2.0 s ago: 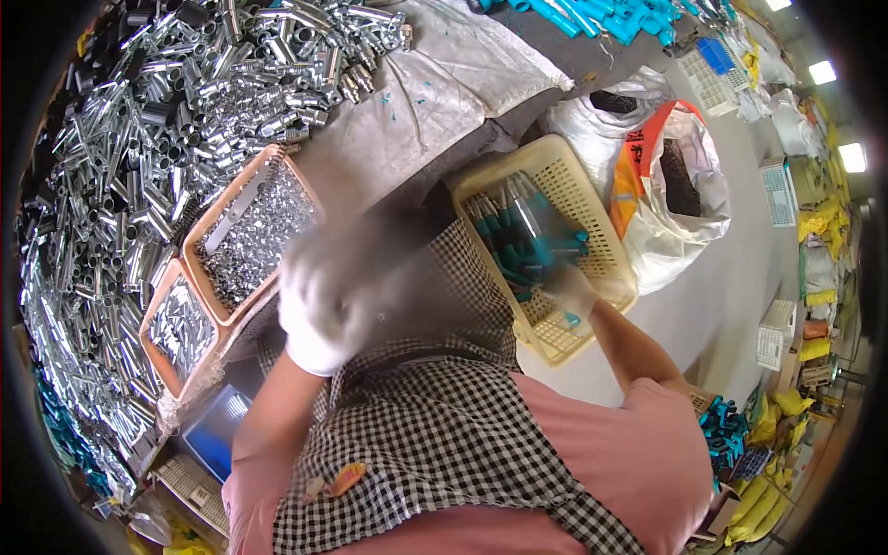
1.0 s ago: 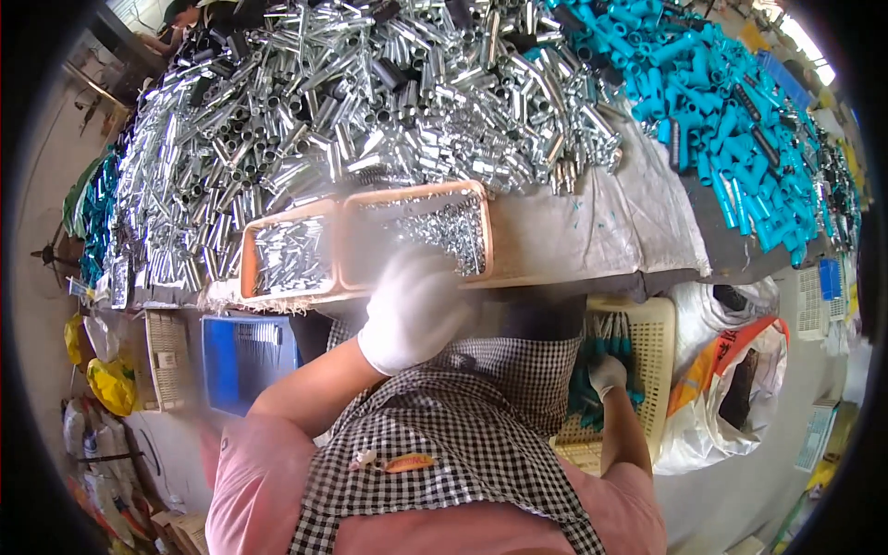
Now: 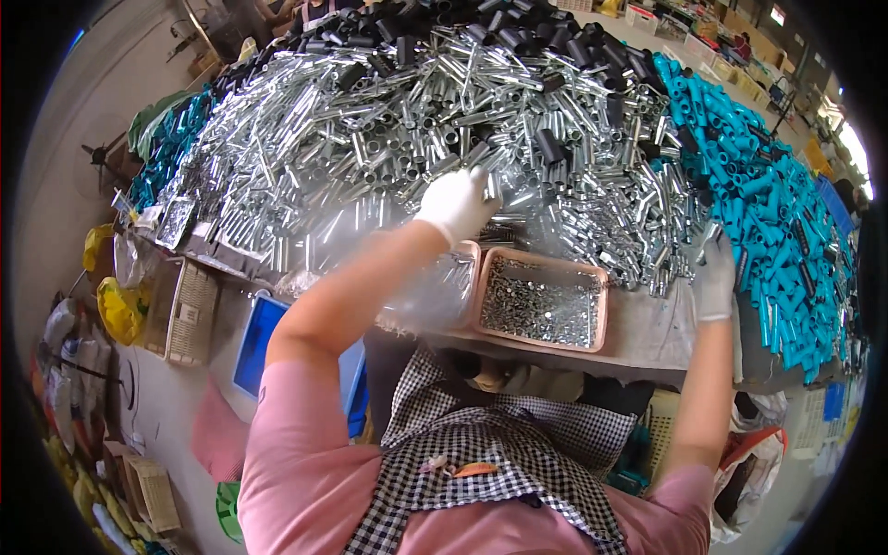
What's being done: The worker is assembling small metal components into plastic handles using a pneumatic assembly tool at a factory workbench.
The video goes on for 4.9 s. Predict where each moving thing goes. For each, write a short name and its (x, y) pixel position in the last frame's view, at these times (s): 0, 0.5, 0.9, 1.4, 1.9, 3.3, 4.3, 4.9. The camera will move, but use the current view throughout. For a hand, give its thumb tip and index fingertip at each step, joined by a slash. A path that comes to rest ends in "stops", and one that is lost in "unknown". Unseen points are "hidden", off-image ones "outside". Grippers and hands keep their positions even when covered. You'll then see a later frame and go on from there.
slotted chrome valve tube: (709, 239) (576, 352) (529, 354) (584, 349) (541, 387) (486, 408) (456, 395) (464, 405)
dark coil spring: hidden hidden hidden (537, 203) (495, 377) hidden hidden hidden
left hand: (495, 204)/(478, 185) (514, 196)/(500, 186) (515, 333)/(538, 308) (527, 223)/(511, 196) (494, 397)/(506, 364) (473, 428)/(463, 404) (453, 414)/(452, 404) (461, 422)/(449, 402)
right hand: (693, 247)/(699, 229) (562, 353)/(553, 342) (512, 377)/(513, 354) (594, 366)/(607, 354) (570, 397)/(563, 381) (474, 419)/(464, 372) (468, 398)/(441, 365) (467, 409)/(441, 360)

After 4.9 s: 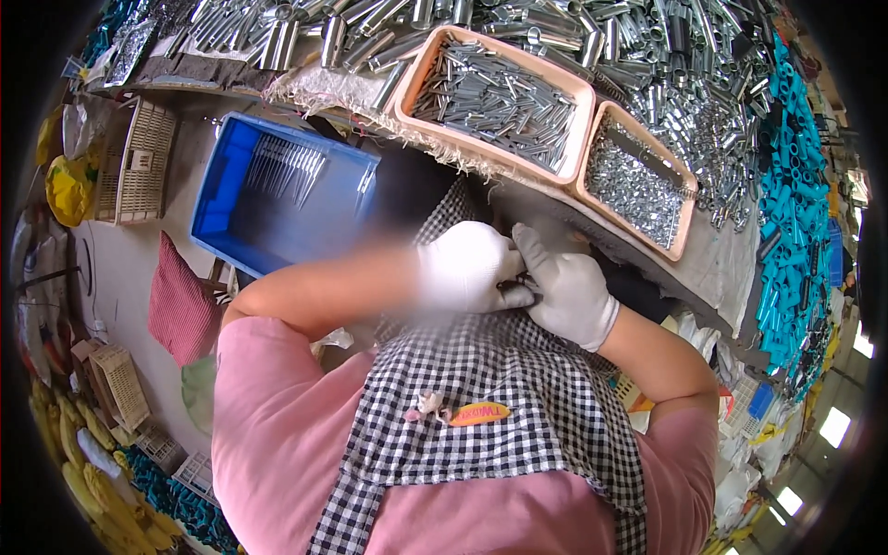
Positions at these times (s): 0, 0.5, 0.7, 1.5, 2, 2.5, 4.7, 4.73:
slotted chrome valve tube: (529, 283) (527, 266) (518, 261) (526, 277) (576, 251) (561, 249) (530, 255) (531, 254)
dark coil spring: hidden (493, 256) (473, 251) (500, 273) (484, 246) (492, 220) hidden hidden
left hand: (519, 304)/(505, 275) (505, 297)/(521, 215) (485, 289)/(491, 217) (508, 285)/(512, 269) (478, 275)/(481, 235) (496, 242)/(497, 197) (365, 186)/(354, 183) (368, 186)/(359, 183)
right hand: (525, 287)/(516, 220) (520, 279)/(531, 199) (527, 281)/(521, 217) (539, 282)/(518, 244) (587, 271)/(597, 241) (566, 283)/(571, 246) (538, 284)/(540, 256) (538, 283)/(540, 254)

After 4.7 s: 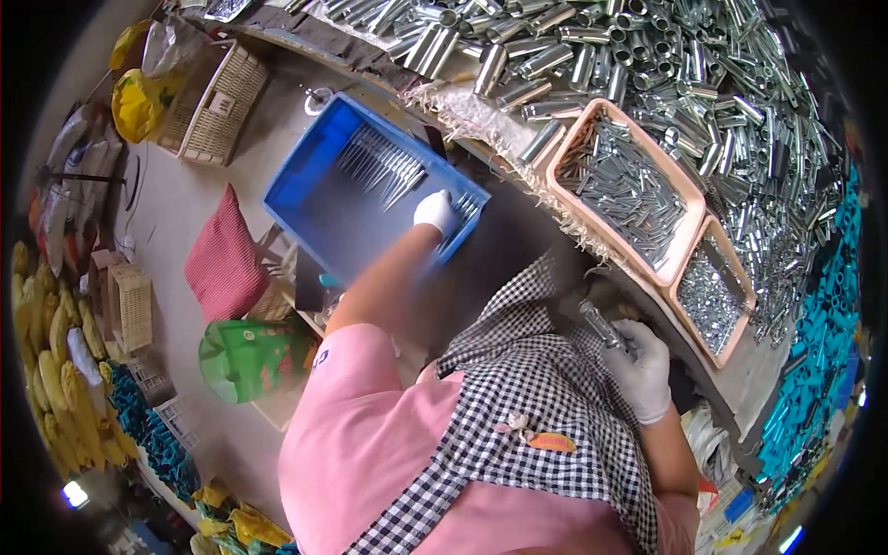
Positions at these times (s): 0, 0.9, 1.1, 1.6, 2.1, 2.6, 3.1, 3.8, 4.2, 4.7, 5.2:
slotted chrome valve tube: (605, 329) (618, 343) (627, 353) (640, 358) (647, 356) (656, 367) (671, 379) (734, 384) (750, 380) (753, 375) (752, 372)
thin metal valve rod: (457, 211) (542, 244) (584, 276) (613, 286) (625, 306) (643, 323) hidden hidden hidden hidden hidden
left hand: (456, 209)/(447, 203) (541, 221)/(533, 199) (575, 255)/(581, 238) (608, 258)/(611, 230) (617, 312)/(617, 283) (648, 311)/(640, 319) (670, 336)/(667, 332) (788, 361)/(773, 345) (800, 241)/(798, 221) (791, 237)/(789, 216) (772, 275)/(775, 269)
right hand: (605, 357)/(612, 331) (614, 364)/(632, 345) (622, 372)/(638, 354) (633, 374)/(649, 356) (640, 375)/(657, 358) (646, 390)/(661, 371) (657, 397)/(685, 379) (723, 391)/(736, 386) (739, 390)/(748, 383) (743, 385)/(749, 377) (744, 378)/(752, 373)

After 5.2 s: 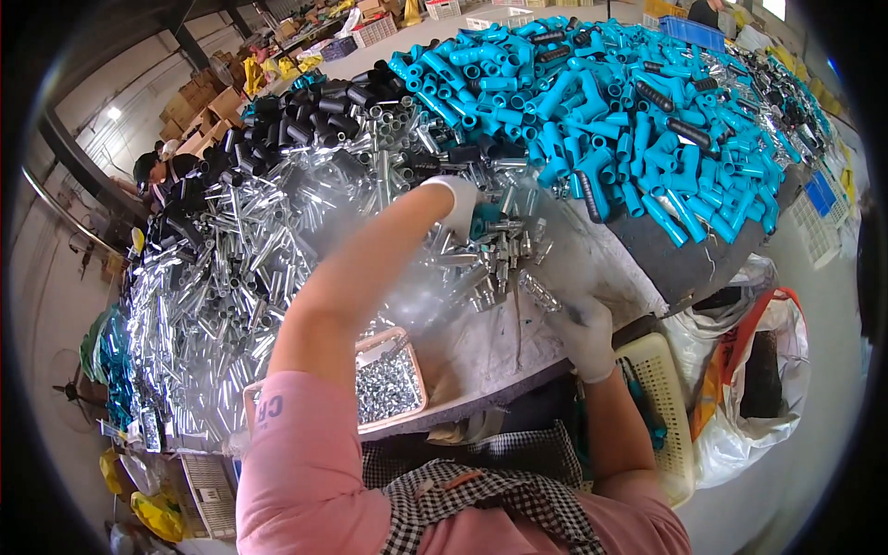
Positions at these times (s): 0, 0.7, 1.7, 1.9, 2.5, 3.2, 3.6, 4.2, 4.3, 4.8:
slotted chrome valve tube: (549, 300) (466, 363) (408, 447) (411, 465) hidden hidden hidden hidden hidden hidden
teal plastic sleeve: (479, 226) (375, 286) (344, 433) (365, 468) (385, 492) (374, 460) (380, 471) (388, 485) (389, 485) (397, 486)
teal plastic sleeve: (487, 212) (388, 284) (375, 286) stops
left hand: (454, 241)/(467, 222) (352, 293)/(358, 264) (323, 429)/(316, 420) (347, 478)/(338, 456) (377, 502)/(375, 479) (306, 419)/(307, 415) (366, 472)/(355, 471) (380, 502)/(378, 474) stops
right hand: (548, 317)/(552, 300) (471, 381)/(472, 365) (412, 462)/(413, 439) (403, 480)/(406, 459) (389, 510)/(384, 483) (381, 481)/(393, 469) (379, 483)/(384, 466) (396, 501)/(389, 474) (398, 501)/(390, 474) (399, 504)/(397, 479)

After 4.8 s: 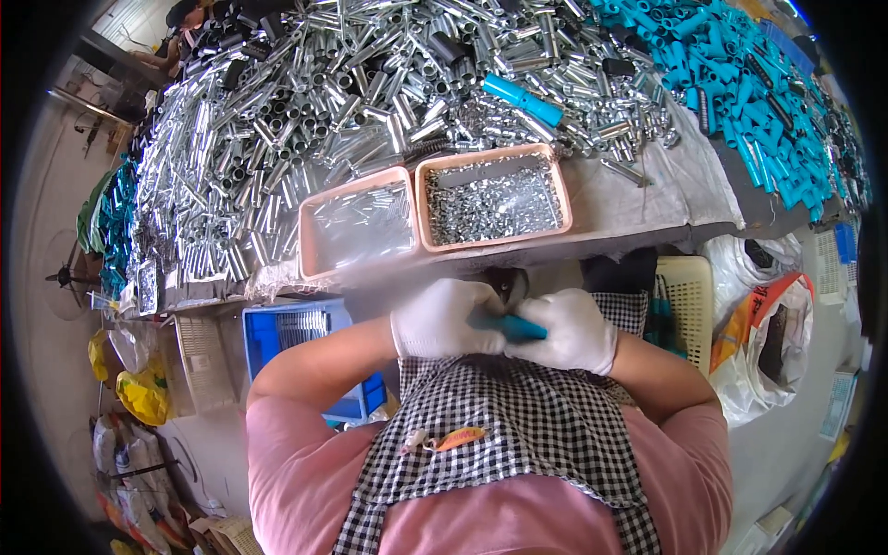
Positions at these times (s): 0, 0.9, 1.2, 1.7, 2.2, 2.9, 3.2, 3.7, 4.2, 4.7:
teal plastic sleeve: (512, 326) (630, 208) (627, 226) (532, 312) (517, 306) (520, 272) (516, 257) (511, 252) (518, 285) (527, 287)
small metal nut: hidden hidden hidden hidden hidden hidden (455, 192) (474, 218) hidden hidden
left hand: (496, 347)/(492, 315) (520, 303)/(490, 237) (518, 322)/(517, 282) (519, 333)/(507, 301) (498, 326)/(500, 287) (463, 213)/(456, 208) (464, 195)/(459, 189) (482, 216)/(472, 208) (493, 297)/(500, 263) (486, 280)/(498, 248)
right hand: (511, 350)/(513, 316) (632, 257)/(645, 223) (634, 258)/(648, 221) (564, 331)/(554, 295) (538, 328)/(528, 287) (553, 306)/(548, 261) (549, 292)/(543, 247) (538, 284)/(532, 241) (536, 308)/(521, 277) (542, 306)/(524, 248)

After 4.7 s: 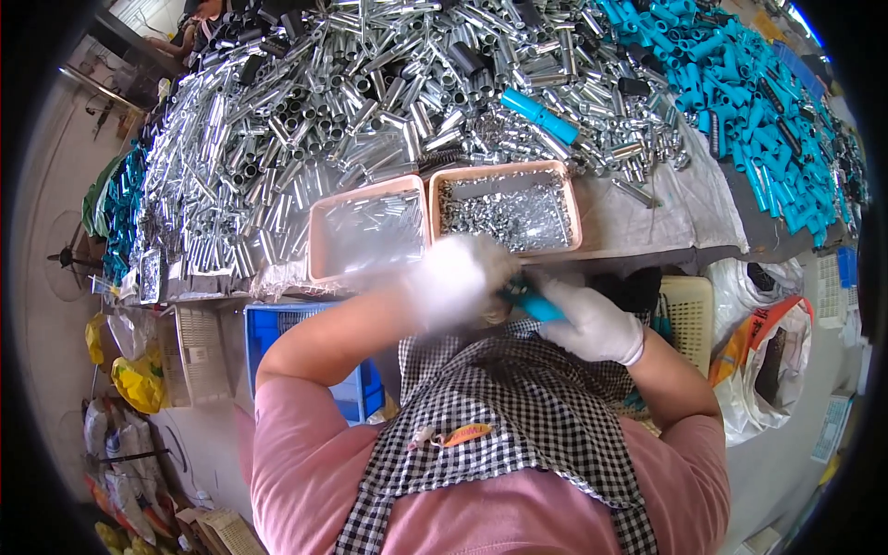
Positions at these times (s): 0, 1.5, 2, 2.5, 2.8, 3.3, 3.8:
teal plastic sleeve: (533, 302) (529, 298) (573, 228) (544, 251) (548, 255) (518, 296) (487, 347)
black grip sleeve: (466, 60) (466, 60) (475, 67) (482, 74) (489, 124) (500, 255) (486, 313)
left hand: (493, 294)/(506, 263) (505, 309)/(502, 282) (465, 73)/(483, 52) (488, 99)/(471, 73) (500, 87)/(468, 67) (491, 256)/(500, 224) (486, 266)/(507, 277)
right hand: (547, 323)/(532, 264) (543, 322)/(537, 270) (599, 260)/(567, 230) (581, 279)/(539, 258) (586, 283)/(545, 259) (548, 309)/(508, 286) (559, 205)/(555, 181)

